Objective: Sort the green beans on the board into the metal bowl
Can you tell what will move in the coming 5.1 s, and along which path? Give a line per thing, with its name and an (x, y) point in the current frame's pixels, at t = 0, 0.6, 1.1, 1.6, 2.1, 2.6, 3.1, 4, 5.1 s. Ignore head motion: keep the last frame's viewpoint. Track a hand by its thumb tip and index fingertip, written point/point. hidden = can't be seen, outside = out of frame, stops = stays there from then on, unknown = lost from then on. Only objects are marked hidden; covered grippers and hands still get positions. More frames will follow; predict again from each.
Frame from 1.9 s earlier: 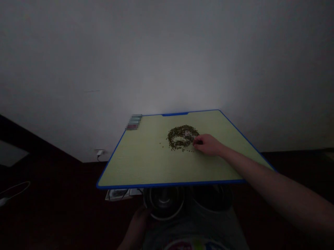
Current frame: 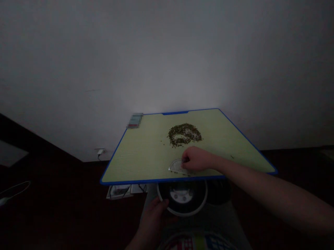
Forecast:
clear plastic protractor: (179, 167) (178, 177) (199, 159) (187, 174) (170, 130) (155, 131) (160, 130) (158, 141) (164, 146)
right hand: (184, 166)/(187, 168) (184, 176)/(184, 178) (203, 160)/(205, 162) (194, 175)/(195, 178) (175, 132)/(176, 135) (160, 130)/(158, 131) (164, 129)/(164, 131) (161, 138)/(161, 140) (167, 143)/(166, 145)

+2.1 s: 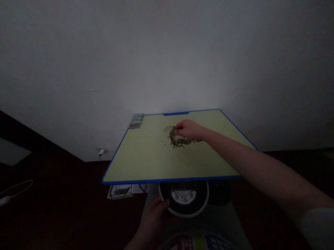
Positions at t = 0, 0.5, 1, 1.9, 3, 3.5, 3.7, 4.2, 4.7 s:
clear plastic protractor: (171, 131) (156, 131) (161, 130) (159, 141) (165, 147) (167, 151) (168, 153) (178, 141) (180, 148)
small cluster of green beans: hidden hidden hidden hidden (171, 149) (173, 155) (173, 157) stops
right hand: (176, 133)/(177, 135) (161, 130)/(159, 131) (165, 129)/(165, 131) (162, 138)/(162, 140) (168, 143)/(167, 145) (171, 147)/(171, 150) (172, 150)/(172, 152) (180, 143)/(182, 145) (187, 146)/(188, 149)

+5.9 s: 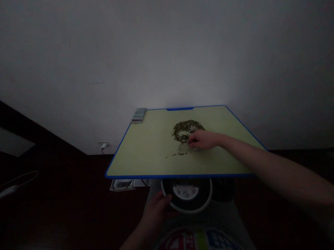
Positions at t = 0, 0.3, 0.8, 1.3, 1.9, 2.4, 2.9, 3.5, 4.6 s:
clear plastic protractor: (186, 148) (181, 149) (176, 150) (173, 154) (183, 156) (180, 164) (178, 168) (181, 172) (200, 152)
small cluster of green beans: (181, 154) (180, 154) (180, 156) (179, 157) (182, 163) (182, 171) (179, 175) hidden hidden
right hand: (192, 146)/(192, 149) (188, 146)/(188, 149) (181, 148)/(182, 151) (177, 150)/(177, 153) (188, 154)/(188, 156) (186, 162)/(189, 166) (184, 165)/(184, 169) (187, 168)/(186, 172) (206, 153)/(209, 157)

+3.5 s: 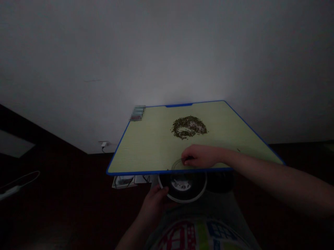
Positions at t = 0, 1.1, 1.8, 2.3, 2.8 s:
metal bowl: (182, 185) (182, 184) (176, 190) (169, 184) (169, 184)
clear plastic protractor: (181, 167) (200, 147) (199, 140) (204, 140) (205, 139)
left hand: (170, 187)/(170, 185) (169, 187)/(170, 184) (162, 194)/(163, 192) (157, 186)/(158, 182) unknown
right hand: (187, 163)/(186, 167) (205, 148)/(208, 151) (202, 141)/(205, 143) stops

